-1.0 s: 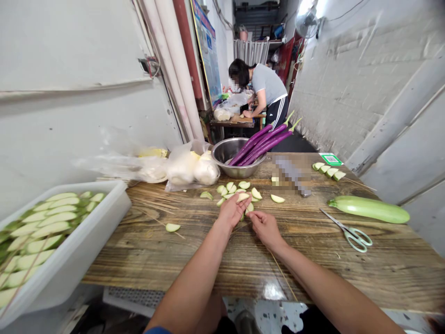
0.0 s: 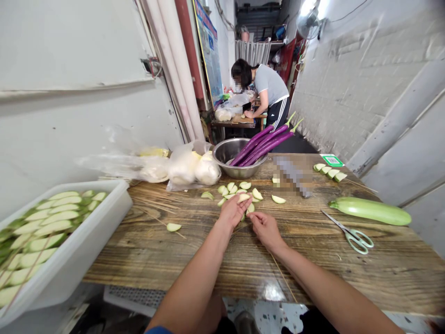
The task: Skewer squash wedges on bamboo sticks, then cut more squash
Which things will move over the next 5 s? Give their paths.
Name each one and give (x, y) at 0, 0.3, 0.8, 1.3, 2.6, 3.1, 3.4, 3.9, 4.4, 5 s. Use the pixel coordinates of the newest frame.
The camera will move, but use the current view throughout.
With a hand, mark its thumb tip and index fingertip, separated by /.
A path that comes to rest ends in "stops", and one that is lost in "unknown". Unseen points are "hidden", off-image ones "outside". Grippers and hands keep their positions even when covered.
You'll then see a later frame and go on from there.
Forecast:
bamboo skewer: (271, 253) (270, 252) (268, 250) (267, 251) (266, 252) (265, 251) (265, 251) (265, 249) (263, 246) (264, 238)
squash wedge: (243, 197) (244, 197) (245, 197) (246, 198) (250, 201) (250, 202) (252, 203) (254, 203) (243, 196) (255, 204)
left hand: (240, 195)/(244, 192) (241, 195)/(244, 192) (242, 196)/(246, 193) (245, 197)/(248, 195) (248, 199)/(252, 198) (249, 200)/(253, 198) (250, 201)/(254, 199) (252, 202)/(256, 200) (240, 192)/(244, 192) (255, 199)/(258, 200)

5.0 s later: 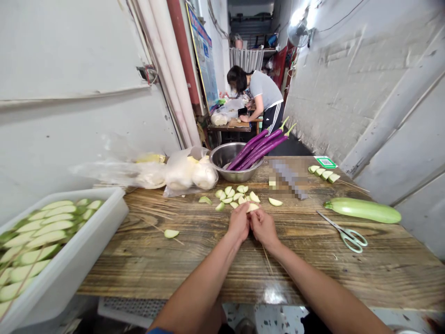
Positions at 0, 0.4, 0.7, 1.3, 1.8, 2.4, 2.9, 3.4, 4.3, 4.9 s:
bamboo skewer: (262, 241) (264, 227) (264, 220) (270, 215) (261, 210) (250, 223) (246, 225) stops
squash wedge: (252, 207) (257, 208) (259, 207) (274, 198) (259, 200) (242, 209) (239, 213) stops
squash wedge: hidden hidden hidden (255, 198) (240, 193) (226, 188) (225, 188) (225, 189) stops
left hand: (252, 203)/(255, 203) (229, 194)/(229, 190) (223, 195)/(222, 188) (255, 203)/(258, 192) (240, 189)/(242, 190) (229, 191)/(225, 194) (223, 190)/(223, 189) stops
right hand: (252, 212)/(249, 220) (257, 207)/(252, 209) (260, 207)/(255, 208) (272, 203)/(264, 200) (260, 206)/(254, 205) (248, 219)/(244, 226) (245, 222)/(244, 232) stops

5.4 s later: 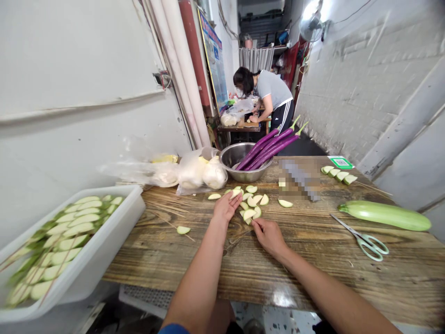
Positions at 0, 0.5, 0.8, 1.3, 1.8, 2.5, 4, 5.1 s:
bamboo skewer: (254, 225) (255, 224) (255, 224) (255, 224) (255, 224) (256, 226) (261, 232) (262, 232)
squash wedge: (236, 192) (236, 192) (236, 191) (236, 191) (236, 192) (239, 193) (245, 196) (247, 197)
left hand: (233, 192)/(233, 191) (233, 192)/(233, 192) (233, 192)/(233, 191) (233, 192)/(233, 191) (234, 192)/(234, 191) (236, 192)/(236, 192) (242, 195)/(242, 194) (243, 196)/(244, 195)

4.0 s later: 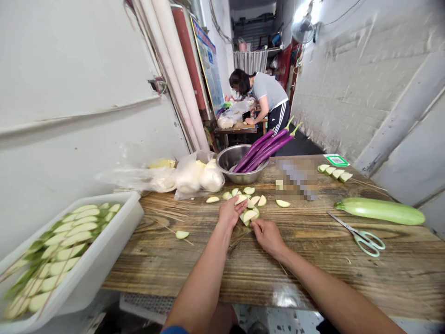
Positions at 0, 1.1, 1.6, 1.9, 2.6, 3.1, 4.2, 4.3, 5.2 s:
bamboo skewer: (259, 233) (260, 233) (259, 231) (260, 230) (260, 227) (288, 209) (263, 216) (260, 219) (263, 222)
squash wedge: (249, 215) (251, 214) (252, 212) (252, 211) (253, 209) (287, 188) (258, 203) (254, 206) (257, 205)
squash wedge: (242, 198) (244, 198) (247, 201) (247, 201) (252, 201) (287, 180) (252, 196) (249, 200) (254, 196)
left hand: (239, 197)/(239, 196) (241, 198)/(241, 197) (245, 200)/(246, 198) (246, 199)/(246, 198) (250, 200)/(250, 198) (255, 204)/(253, 207) (232, 190)/(235, 195) (231, 190)/(235, 195) (257, 198)/(259, 199)
right hand: (254, 224)/(253, 234) (254, 223)/(254, 233) (255, 220)/(254, 230) (255, 220)/(253, 229) (256, 218)/(253, 226) (287, 198)/(280, 197) (262, 213)/(257, 219) (259, 216)/(257, 224) (260, 215)/(256, 216)

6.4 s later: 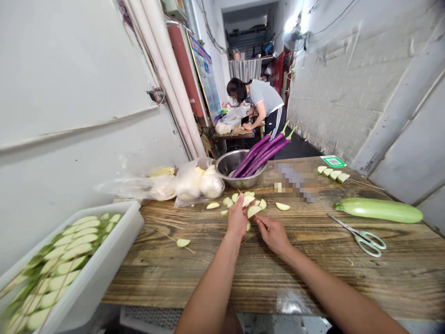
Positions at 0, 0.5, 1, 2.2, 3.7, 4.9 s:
bamboo skewer: (260, 224) (259, 225) (271, 214) (255, 228) stops
squash wedge: (254, 211) (254, 214) (267, 201) (249, 219) stops
squash wedge: (248, 200) (248, 204) (263, 193) (243, 213) stops
squash wedge: hidden hidden (235, 207) (228, 201) (229, 201) (234, 203)
left hand: (243, 195)/(249, 196) (246, 197)/(250, 199) (239, 209)/(243, 203) (226, 199)/(229, 198) (227, 200)/(228, 198) (232, 199)/(233, 197)
right hand: (259, 222)/(253, 224) (259, 224)/(253, 230) (269, 211)/(263, 214) (255, 228)/(254, 236) (254, 231)/(254, 239) (256, 231)/(255, 239)

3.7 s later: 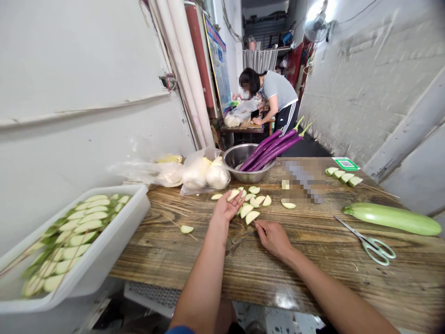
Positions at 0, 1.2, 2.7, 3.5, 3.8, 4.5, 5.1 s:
bamboo skewer: (257, 225) (258, 224) (258, 223) (258, 222) (259, 218) (280, 210) (268, 210)
squash wedge: (252, 216) (253, 216) (254, 215) (255, 213) (256, 210) (279, 196) (266, 200)
squash wedge: (246, 211) (248, 209) (249, 207) (251, 205) (251, 202) (278, 189) (263, 192)
squash wedge: (234, 194) (238, 196) (243, 197) (248, 198) (247, 195) (276, 181) (259, 185)
left hand: (232, 192)/(233, 191) (237, 192)/(238, 190) (242, 193)/(243, 192) (249, 195)/(251, 195) (239, 187)/(250, 190) (245, 210)/(247, 200) (243, 193)/(244, 194)
right hand: (258, 225)/(256, 233) (259, 225)/(257, 233) (258, 225)/(254, 228) (259, 223)/(255, 228) (259, 220)/(255, 224) (280, 205)/(272, 205) (269, 211)/(263, 210)

